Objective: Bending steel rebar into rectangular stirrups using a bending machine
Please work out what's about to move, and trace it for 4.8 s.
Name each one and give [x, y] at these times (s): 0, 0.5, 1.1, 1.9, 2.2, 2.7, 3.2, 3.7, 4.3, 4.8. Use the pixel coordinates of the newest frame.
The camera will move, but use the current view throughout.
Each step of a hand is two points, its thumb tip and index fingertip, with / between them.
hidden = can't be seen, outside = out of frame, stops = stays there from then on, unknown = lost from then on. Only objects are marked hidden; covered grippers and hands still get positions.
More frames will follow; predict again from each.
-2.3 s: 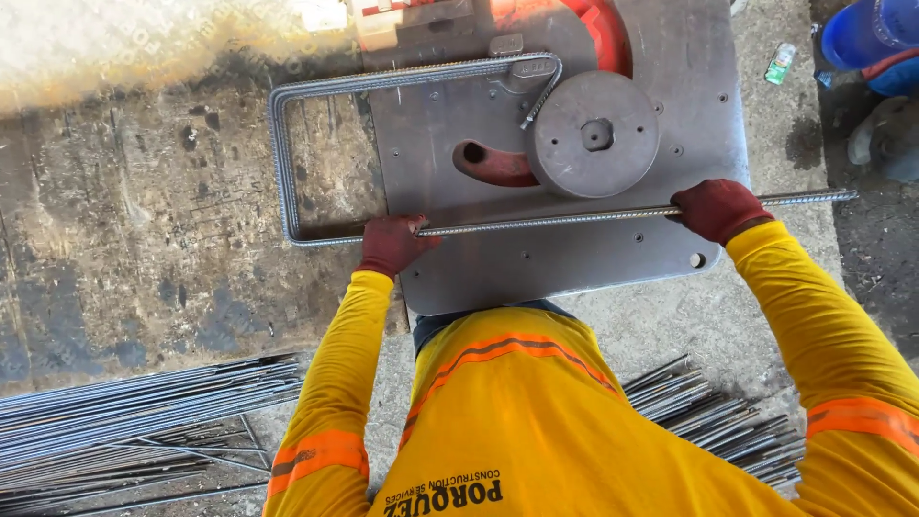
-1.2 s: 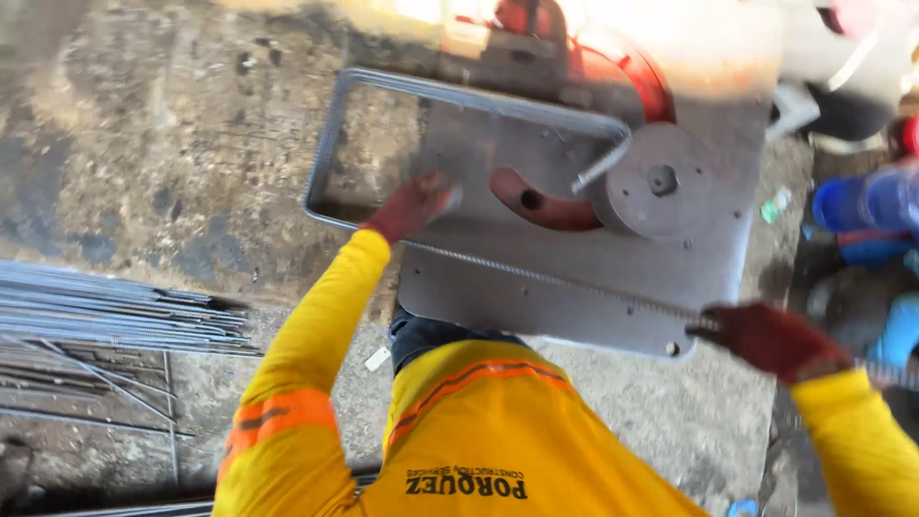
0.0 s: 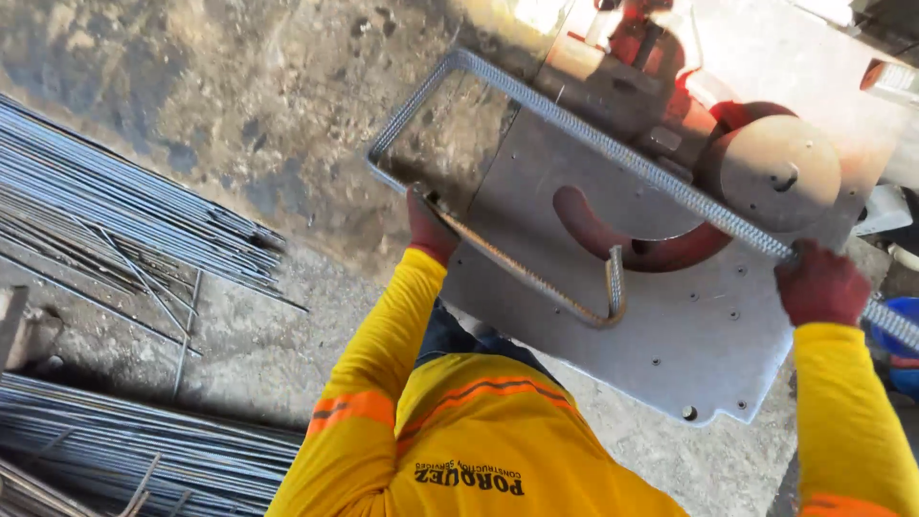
bundle of bent steel rebar stirrups: [560, 201] [576, 189] [555, 173] [496, 161] [478, 146] [496, 149] [507, 156] [521, 167] [529, 151] [551, 179]
left hand: [424, 182]/[434, 195] [441, 188]/[462, 176] [445, 185]/[458, 196] [406, 179]/[422, 203] [398, 174]/[417, 192] [408, 177]/[423, 200] [407, 182]/[412, 207] [425, 189]/[431, 213] [439, 175]/[445, 207] [525, 264]/[540, 236]
right hand: [785, 268]/[799, 253] [787, 227]/[808, 217] [663, 275]/[622, 263] [609, 262]/[608, 266] [566, 251]/[581, 255] [593, 252]/[600, 256] [609, 254]/[610, 258] [629, 252]/[623, 255] [626, 266]/[601, 262] [613, 262]/[604, 267]

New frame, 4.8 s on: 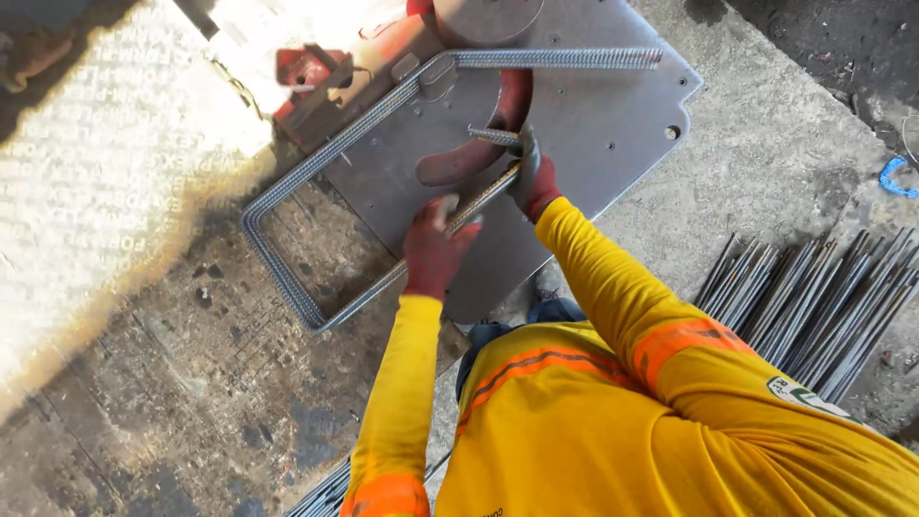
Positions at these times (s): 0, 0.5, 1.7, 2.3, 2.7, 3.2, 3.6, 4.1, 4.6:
bundle of bent steel rebar stirrups: [409, 172] [428, 172] [419, 169] [407, 183] [412, 160] [437, 188] [473, 182] [489, 195] [479, 196]
left hand: [476, 227]/[456, 203] [509, 198]/[492, 193] [415, 146]/[397, 122] [373, 119]/[362, 114] [328, 149]/[312, 137] [354, 203]/[349, 208] [390, 205]/[397, 212] [401, 203]/[411, 212] [397, 206]/[410, 216]
right hand: [510, 145]/[512, 155] [566, 161]/[590, 127] [516, 206]/[521, 207] [477, 199]/[474, 200] [472, 120]/[470, 120] [464, 114]/[466, 123] [489, 100]/[490, 105] [496, 112]/[499, 118] [609, 211]/[626, 206]

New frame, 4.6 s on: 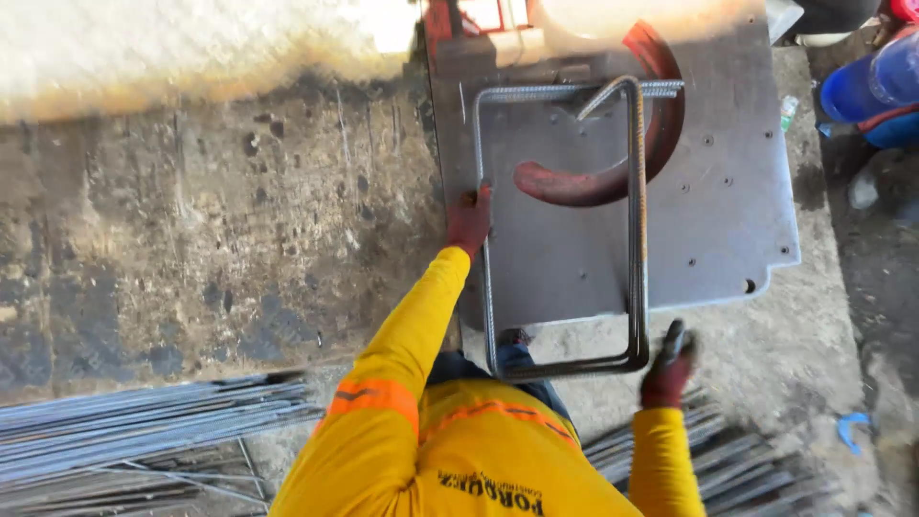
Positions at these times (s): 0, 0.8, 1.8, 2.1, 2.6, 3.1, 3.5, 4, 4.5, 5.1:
bundle of bent steel rebar stirrups: [563, 227] [549, 231] [547, 220] [552, 223] [554, 226] [552, 244] [562, 253] [573, 259] [562, 265] [559, 252]
left hand: [488, 186]/[490, 201] [475, 185]/[479, 201] [455, 157]/[447, 159] [416, 75]/[394, 27] [417, 63]/[393, 29] [470, 283]/[482, 299] [488, 309]/[479, 320] [495, 321]/[484, 331] [497, 320]/[489, 335] [499, 325]/[495, 323]
right hand: [673, 319]/[683, 322] [602, 354]/[584, 354] [597, 353]/[577, 356] [595, 352]/[578, 362] [610, 357]/[587, 360] [609, 365]/[585, 368] [616, 368]/[584, 370] [692, 374]/[638, 361] [669, 330]/[624, 340] [658, 318]/[623, 342]

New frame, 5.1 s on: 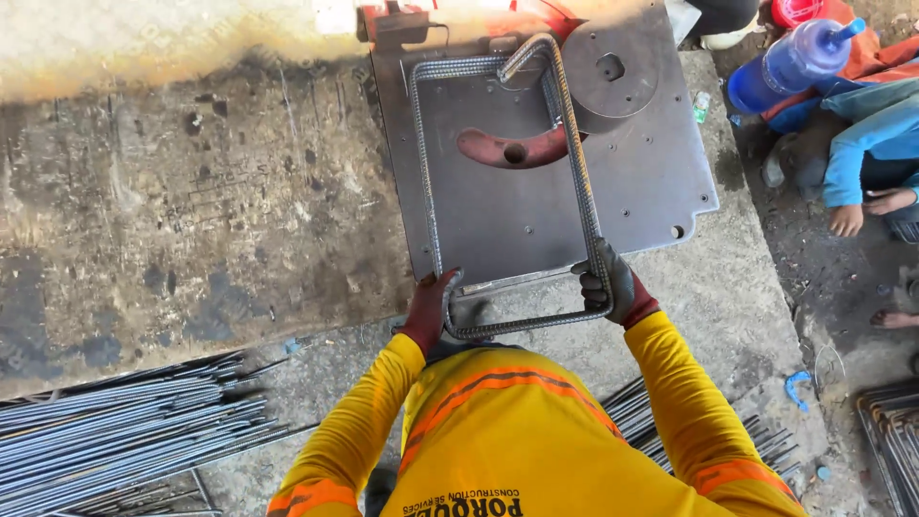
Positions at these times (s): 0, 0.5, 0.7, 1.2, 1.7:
bundle of bent steel rebar stirrups: [507, 190] [503, 182] [507, 183] [508, 181] [519, 167]
right hand: [603, 240]/[575, 269] [601, 233]/[573, 260] [605, 236]/[578, 263] [602, 238]/[588, 268] [614, 236]/[595, 259]

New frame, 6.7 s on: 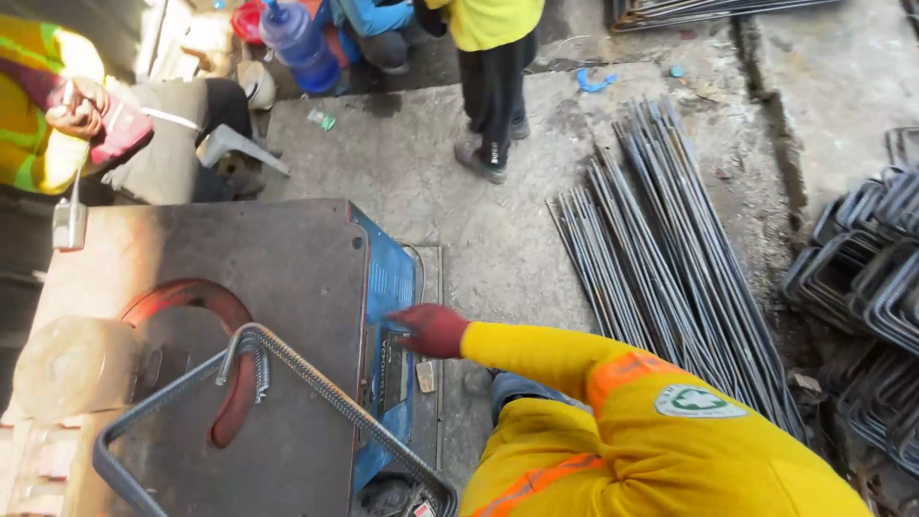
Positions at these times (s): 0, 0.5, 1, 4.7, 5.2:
bundle of bent steel rebar stirrups: hidden [244, 441] [271, 464] hidden hidden
right hand: [397, 344]/[386, 320] [187, 416]/[147, 440] [151, 438]/[151, 433] outside outside

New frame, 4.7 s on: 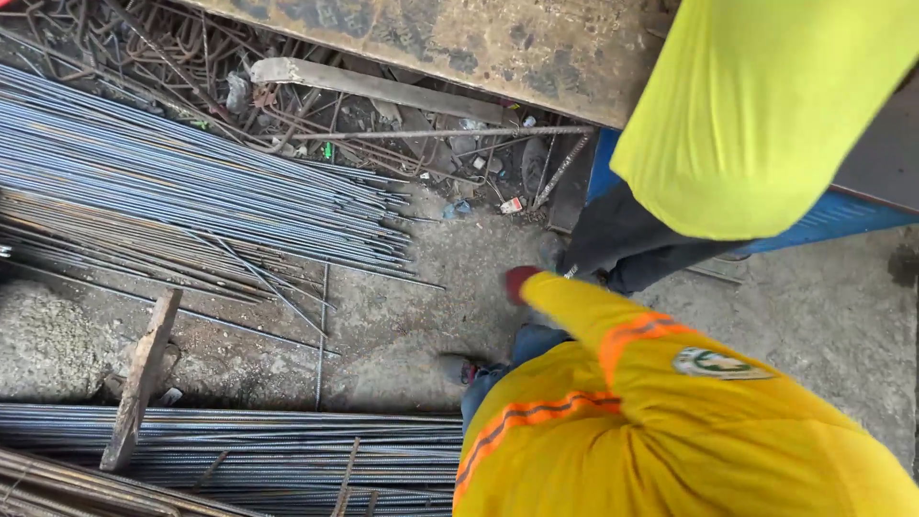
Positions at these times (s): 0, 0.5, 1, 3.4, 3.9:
right hand: [510, 303]/[516, 295] [639, 288]/[635, 284] [754, 327]/[752, 338] outside outside

